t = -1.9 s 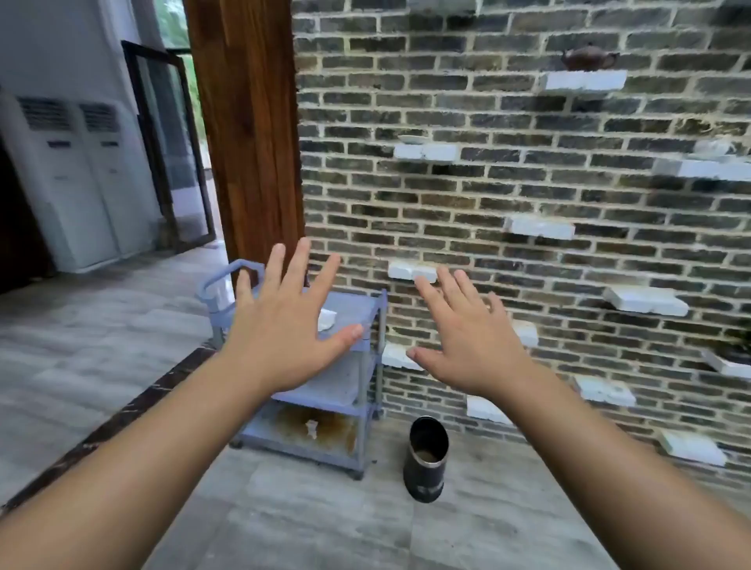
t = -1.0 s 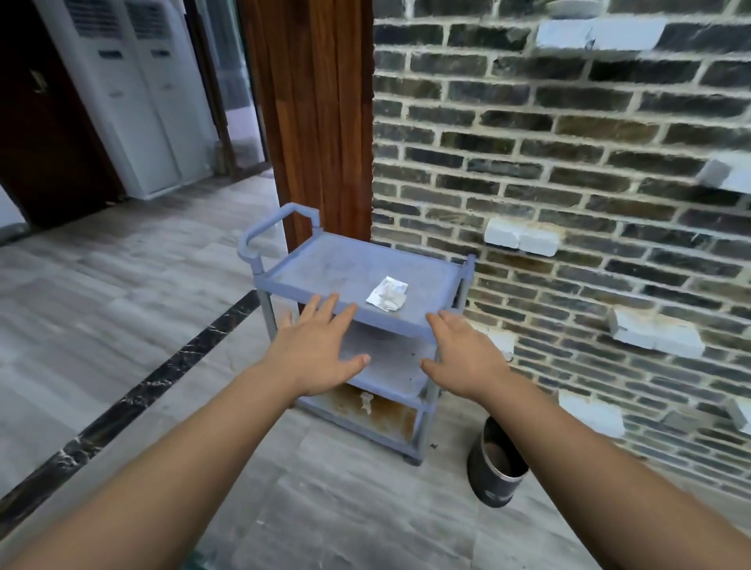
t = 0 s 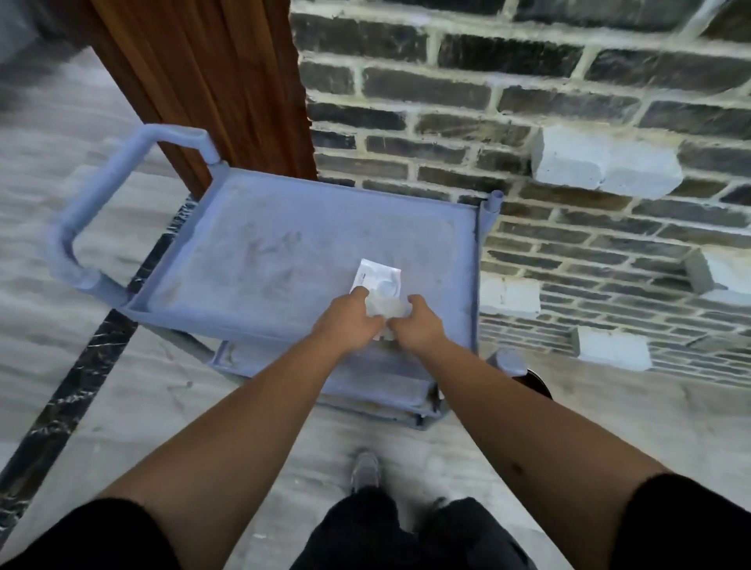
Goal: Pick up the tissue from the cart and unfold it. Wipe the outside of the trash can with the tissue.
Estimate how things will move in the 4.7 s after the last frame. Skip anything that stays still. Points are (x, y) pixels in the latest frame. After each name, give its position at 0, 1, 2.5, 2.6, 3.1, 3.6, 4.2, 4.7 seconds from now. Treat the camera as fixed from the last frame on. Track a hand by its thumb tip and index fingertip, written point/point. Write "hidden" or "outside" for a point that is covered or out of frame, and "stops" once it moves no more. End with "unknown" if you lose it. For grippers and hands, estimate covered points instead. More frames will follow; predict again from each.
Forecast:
white tissue: (385, 308) (457, 334) outside outside outside (583, 497) (536, 483) (528, 461)
black trash can with metal rim: (534, 385) (534, 385) (534, 385) (534, 385) (534, 385) (534, 385) (534, 385) (512, 404)
left hand: (382, 318)/(365, 297) (433, 306)/(437, 312) outside outside (682, 496)/(677, 480) (557, 460)/(571, 469) (519, 466)/(519, 467) (516, 455)/(517, 455)
right hand: (391, 322)/(405, 308) (464, 336)/(466, 331) outside outside outside (612, 484)/(590, 473) (557, 480)/(556, 482) (540, 463)/(537, 460)

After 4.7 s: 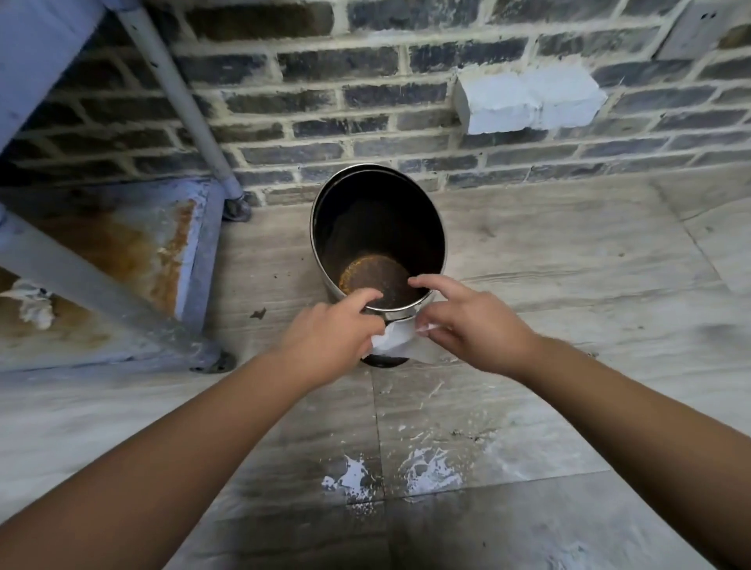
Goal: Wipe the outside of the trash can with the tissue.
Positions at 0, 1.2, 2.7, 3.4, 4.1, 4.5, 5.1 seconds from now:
white tissue: (402, 341) (381, 268) (360, 357) (355, 393) (425, 316) (349, 348) (328, 433)
black trash can with metal rim: (379, 261) (388, 321) (393, 351) (371, 345) (343, 352) (337, 354) (338, 356)
left hand: (369, 335)/(374, 335) (360, 226)/(362, 233) (324, 323)/(338, 307) (310, 315)/(313, 311) (277, 320)/(278, 309) (283, 321)/(266, 306) (274, 339)/(252, 313)
right hand: (423, 331)/(417, 328) (389, 214)/(389, 222) (355, 374)/(340, 331) (358, 419)/(333, 402) (436, 292)/(411, 296) (355, 378)/(348, 337) (329, 481)/(303, 459)

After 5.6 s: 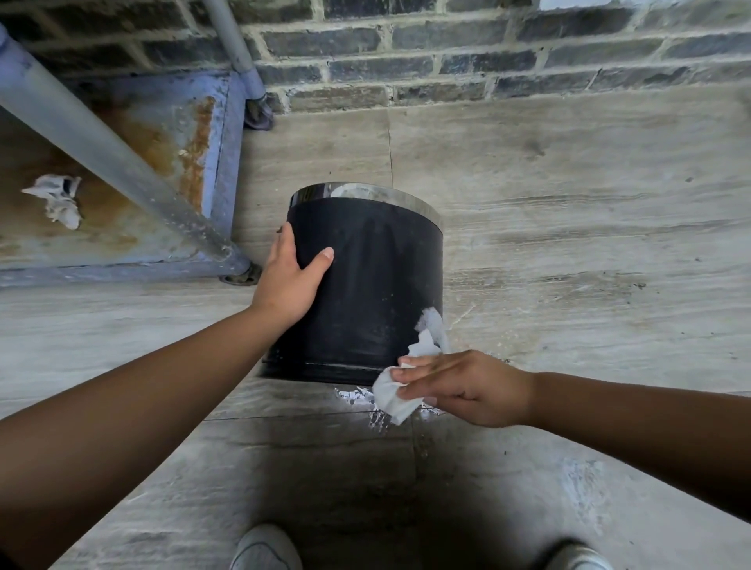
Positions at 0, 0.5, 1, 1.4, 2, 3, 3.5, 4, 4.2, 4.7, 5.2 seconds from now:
white tissue: (407, 376) (475, 291) (436, 221) (414, 258) (398, 330) (494, 333) (464, 318) (470, 298) (495, 281) (475, 278) (430, 246)
black trash can with metal rim: (360, 286) (357, 286) (381, 263) (382, 260) (379, 259) (376, 260) (368, 258) (373, 253) (396, 251) (378, 256) (370, 256)
left hand: (329, 248)/(289, 218) (342, 266)/(331, 219) (373, 238)/(355, 197) (367, 235)/(350, 193) (353, 235)/(338, 197) (343, 236)/(331, 199) (323, 237)/(311, 206) (330, 228)/(316, 215) (337, 232)/(350, 241) (401, 218)/(417, 195) (378, 208)/(391, 170)
right hand: (421, 392)/(397, 380) (468, 268)/(455, 263) (442, 231)/(433, 216) (423, 294)/(420, 251) (416, 360)/(393, 340) (516, 333)/(496, 338) (464, 281)/(450, 281) (454, 260)/(440, 260) (471, 234)/(456, 237) (454, 231)/(435, 225) (425, 246)/(412, 219)

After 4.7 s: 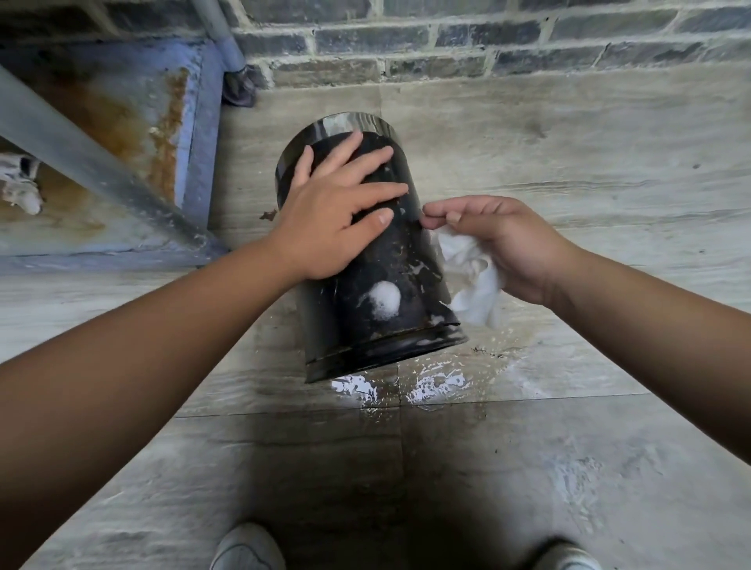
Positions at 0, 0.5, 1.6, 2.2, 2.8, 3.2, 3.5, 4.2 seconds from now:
white tissue: (468, 274) (419, 239) (346, 303) (398, 412) (370, 216) (384, 408) (386, 450) (438, 526)
black trash can with metal rim: (363, 249) (354, 249) (347, 250) (354, 251) (366, 252) (356, 246) (351, 247) (332, 253)
left hand: (388, 207)/(406, 181) (362, 196)/(377, 153) (338, 184)/(341, 138) (356, 192)/(364, 153) (342, 180)/(358, 132) (323, 187)/(338, 138) (313, 188)/(330, 142) (285, 203)/(306, 165)
right hand: (446, 222)/(426, 215) (414, 239)/(400, 209) (364, 300)/(333, 294) (373, 417)/(346, 402) (370, 221)/(345, 191) (388, 403)/(354, 390) (369, 441)/(369, 462) (425, 494)/(382, 463)

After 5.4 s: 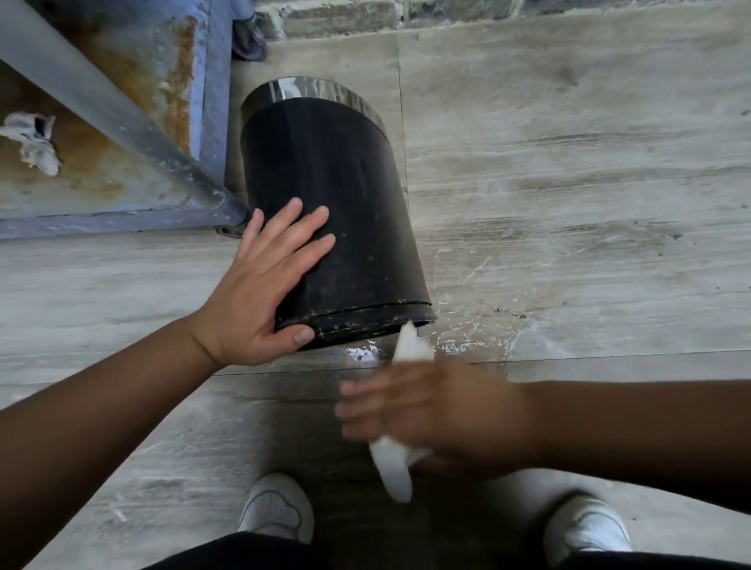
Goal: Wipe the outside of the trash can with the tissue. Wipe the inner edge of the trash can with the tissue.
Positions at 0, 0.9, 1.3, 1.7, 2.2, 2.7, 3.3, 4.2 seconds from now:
white tissue: (399, 441) (452, 283) (410, 341) (344, 455) (501, 439) (522, 281) (503, 106) (431, 243)
black trash can with metal rim: (332, 212) (334, 231) (353, 218) (369, 219) (339, 233) (360, 296) (395, 98) (397, 113)
left hand: (333, 312)/(336, 235) (314, 257)/(258, 206) (337, 233)/(291, 186) (334, 181)/(310, 163) (335, 161)/(308, 137) (357, 214)/(331, 182) (404, 143)/(381, 118) (415, 188)/(394, 174)
right hand: (378, 435)/(348, 406) (454, 291)/(460, 301) (403, 330)/(391, 309) (355, 429)/(335, 425) (452, 398)/(467, 378) (513, 269)/(533, 222) (516, 78)/(532, 63) (428, 230)/(433, 216)

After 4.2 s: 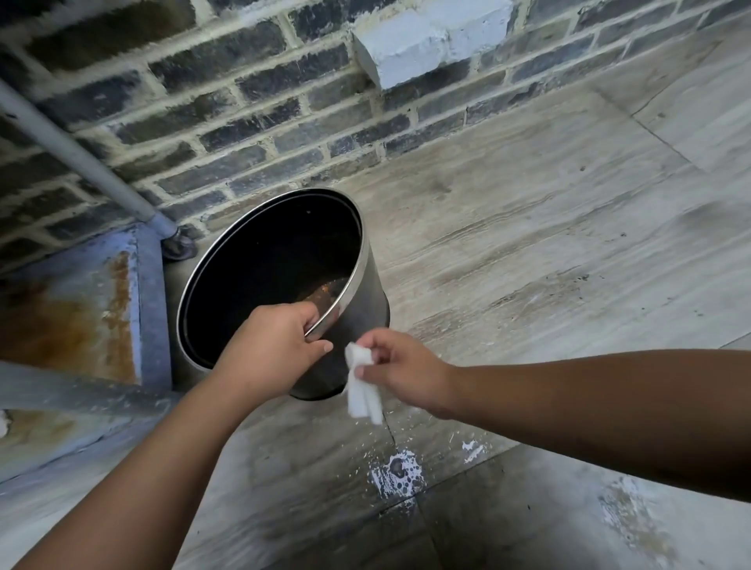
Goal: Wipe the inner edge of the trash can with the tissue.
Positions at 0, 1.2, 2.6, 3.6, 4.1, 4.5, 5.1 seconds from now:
white tissue: (363, 382) (365, 264) (377, 264) (393, 245) (382, 272) (342, 332) (372, 353)
black trash can with metal rim: (289, 294) (288, 285) (295, 274) (327, 263) (323, 269) (319, 273) (337, 283)
left hand: (328, 342)/(302, 343) (316, 337)/(296, 354) (296, 309)/(289, 269) (238, 304)/(243, 278) (323, 317)/(303, 322) (259, 324)/(269, 297) (332, 334)/(318, 329)
right hand: (356, 371)/(355, 358) (364, 262)/(361, 257) (381, 263)/(370, 248) (399, 255)/(393, 236) (387, 275)/(390, 265) (346, 330)/(348, 325) (375, 357)/(380, 346)

